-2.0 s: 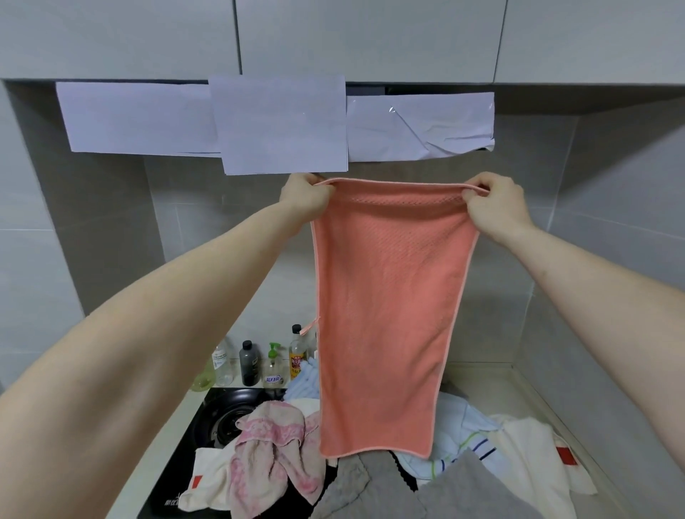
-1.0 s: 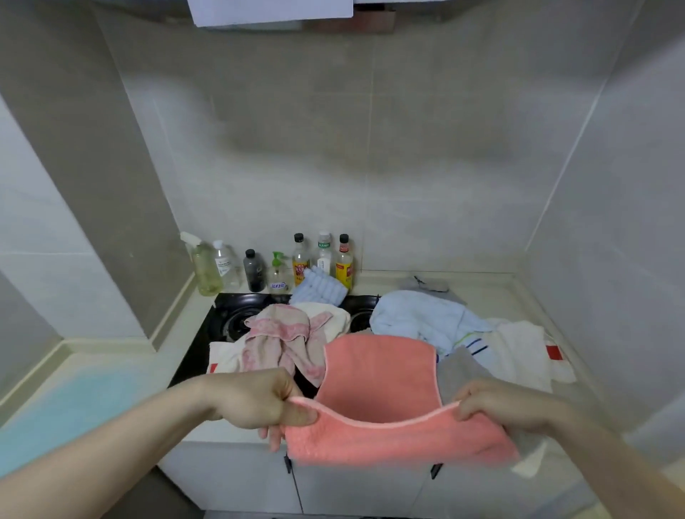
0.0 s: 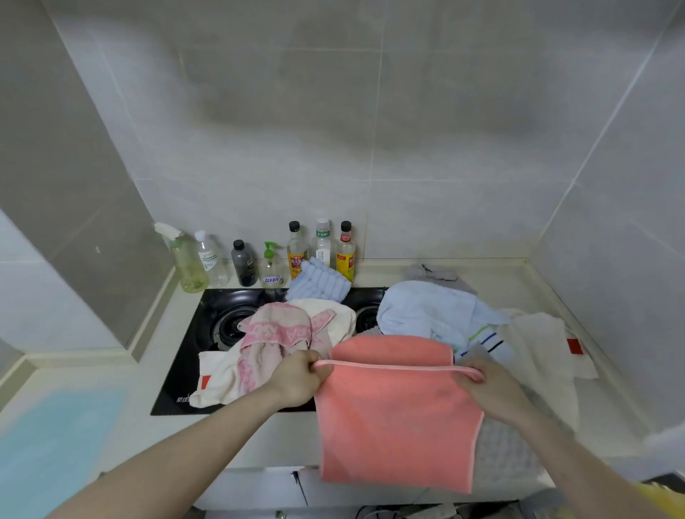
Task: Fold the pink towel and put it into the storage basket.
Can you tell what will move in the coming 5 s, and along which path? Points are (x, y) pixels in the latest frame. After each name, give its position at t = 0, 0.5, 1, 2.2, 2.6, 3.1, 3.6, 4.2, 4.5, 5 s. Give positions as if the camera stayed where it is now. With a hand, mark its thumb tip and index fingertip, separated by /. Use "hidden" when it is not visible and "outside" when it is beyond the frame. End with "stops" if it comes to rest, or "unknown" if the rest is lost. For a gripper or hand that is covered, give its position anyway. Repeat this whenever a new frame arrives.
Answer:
coral pink towel: (396, 415) (397, 397) (390, 384) (391, 381) (396, 369) stops
left hand: (327, 365)/(318, 377) (335, 335)/(337, 338) (333, 336)/(333, 333) (338, 338)/(339, 330) (345, 330)/(349, 324) (345, 330)/(337, 332) (344, 324)/(347, 321) (345, 334)/(348, 334) (346, 327)/(346, 325) (348, 322)/(350, 327)
right hand: (459, 375)/(477, 389) (450, 348)/(451, 351) (437, 336)/(434, 340) (434, 339)/(434, 336) (446, 327)/(441, 328) (432, 334)/(433, 334) (427, 335)/(427, 333) (433, 328)/(431, 328) (427, 332)/(431, 336) (431, 328)/(434, 332)

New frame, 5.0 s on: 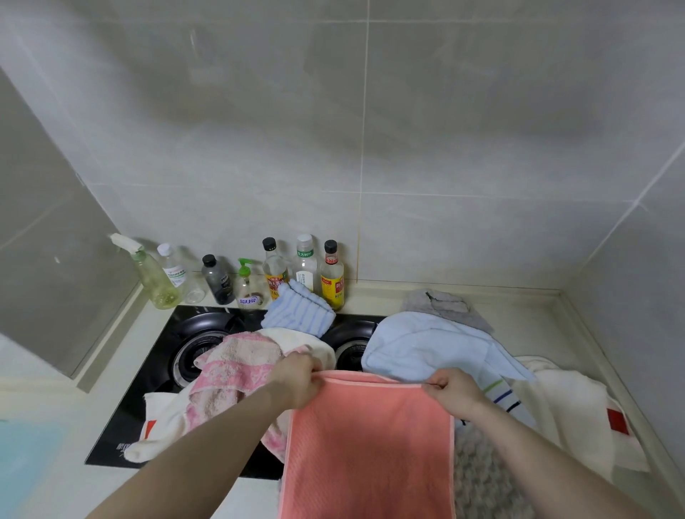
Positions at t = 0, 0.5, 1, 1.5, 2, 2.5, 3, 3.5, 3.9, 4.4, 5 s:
coral pink towel: (369, 452) (370, 458) (370, 440) (369, 480) (369, 482) (369, 484) (369, 482) (370, 482) (370, 486) (369, 486) (327, 494)
left hand: (316, 375)/(319, 380) (304, 359)/(312, 353) (301, 347)/(308, 348) (298, 437)/(308, 429) (293, 518)/(313, 501) outside/(361, 486) outside/(359, 505) outside/(361, 499) outside outside (291, 487)/(301, 462)
right hand: (424, 387)/(427, 394) (434, 374)/(425, 360) (445, 355)/(435, 354) (450, 445)/(443, 440) outside (443, 517)/(435, 510) (439, 489)/(456, 467) (440, 487)/(447, 474) (443, 489)/(444, 479) (426, 466)/(437, 451) (353, 474)/(346, 447)

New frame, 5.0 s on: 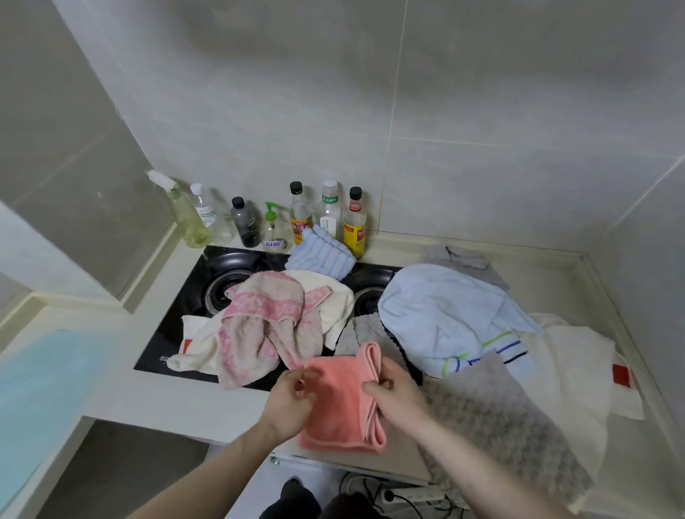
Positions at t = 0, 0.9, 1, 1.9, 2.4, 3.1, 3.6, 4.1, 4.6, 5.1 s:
coral pink towel: (342, 405) (342, 407) (342, 408) (366, 410) (366, 417) (362, 416) (355, 414) (203, 459) outside hidden
left hand: (311, 397)/(320, 380) (322, 375)/(321, 358) (317, 376)/(329, 368) (330, 414)/(343, 405) (343, 436)/(344, 431) (339, 431)/(331, 425) (329, 424)/(324, 419) (159, 490)/(152, 490) outside unknown
right hand: (366, 389)/(362, 367) (361, 383)/(370, 362) (364, 388)/(364, 367) (400, 412)/(390, 405) (393, 436)/(389, 433) (384, 426)/(394, 392) (381, 423)/(385, 396) (236, 449)/(233, 417) outside outside

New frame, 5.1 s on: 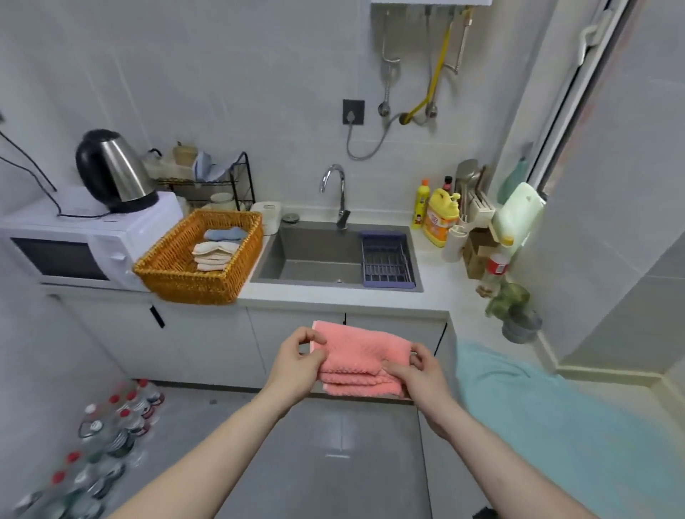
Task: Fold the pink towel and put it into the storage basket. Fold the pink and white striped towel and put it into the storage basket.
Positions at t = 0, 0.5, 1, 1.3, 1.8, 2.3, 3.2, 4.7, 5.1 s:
coral pink towel: (362, 358) (242, 282) (192, 238) (194, 238) (204, 258) (206, 259) (198, 243) hidden hidden
left hand: (321, 354)/(323, 348) (207, 287)/(209, 280) (164, 241)/(166, 232) (169, 240)/(174, 233) (183, 256)/(190, 253) (193, 261)/(198, 254) (192, 234)/(199, 232) outside outside
right hand: (382, 370)/(392, 356) (264, 284)/(269, 272) (210, 246)/(221, 236) (209, 242)/(221, 235) (214, 255)/(230, 254) (219, 262)/(231, 252) (209, 250)/(216, 241) outside outside

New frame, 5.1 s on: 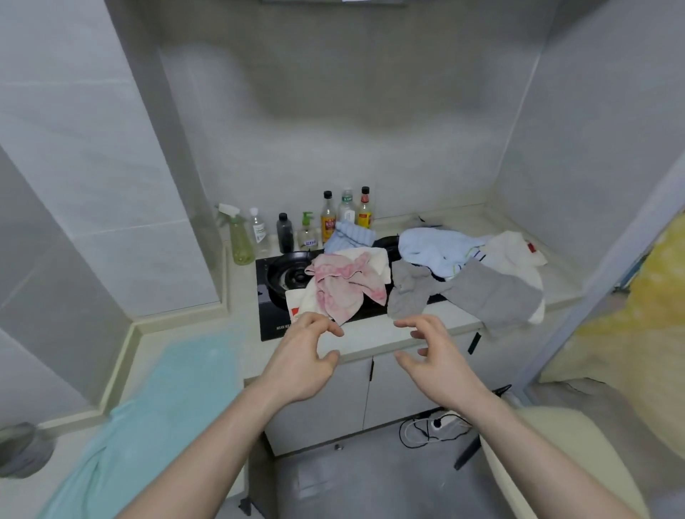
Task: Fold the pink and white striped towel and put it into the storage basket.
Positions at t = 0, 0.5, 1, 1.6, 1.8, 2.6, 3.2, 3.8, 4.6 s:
pink and white striped towel: (345, 282) (345, 282) (345, 282) (344, 280) (349, 274) (360, 256) (387, 239) (421, 200) (470, 194)
left hand: (335, 352)/(342, 335) (377, 311)/(378, 298) (360, 308)/(353, 310) (354, 311)/(347, 303) (345, 291)/(350, 293) (375, 203)/(372, 204) (375, 204)/(356, 200) (407, 137)/(401, 144) (490, 82)/(463, 113)
right hand: (399, 354)/(394, 326) (434, 295)/(427, 278) (427, 277)/(420, 264) (418, 267)/(410, 256) (411, 261)/(404, 252) (379, 248)/(373, 234) (420, 197)/(416, 200) (472, 130)/(470, 141) (565, 90)/(559, 101)

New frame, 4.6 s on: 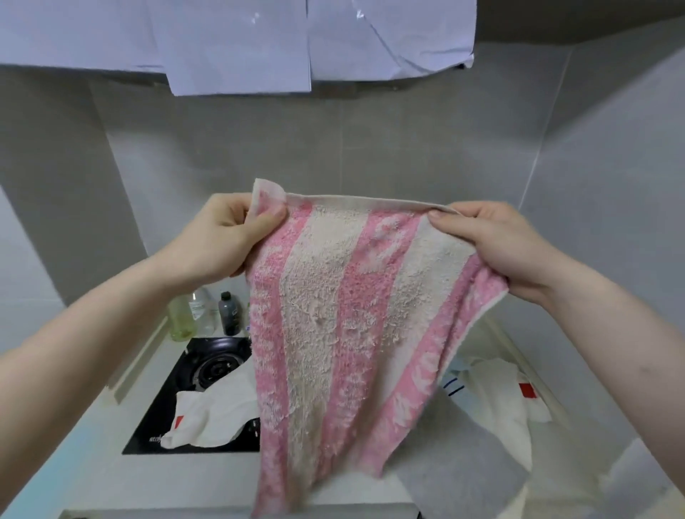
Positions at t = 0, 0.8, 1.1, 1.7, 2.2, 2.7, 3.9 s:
pink and white striped towel: (348, 332) (359, 283) (348, 244) (333, 453) (326, 481) (323, 434) (329, 404)
left hand: (285, 203)/(274, 237) (301, 133)/(300, 157) (288, 121)/(282, 154) (278, 473)/(243, 499) outside (264, 422)/(240, 442) (280, 363)/(277, 369)
right hand: (428, 221)/(421, 235) (431, 147)/(430, 156) (434, 149)/(437, 162) (406, 471)/(446, 467) outside (383, 428)/(393, 436) (376, 354)/(370, 359)

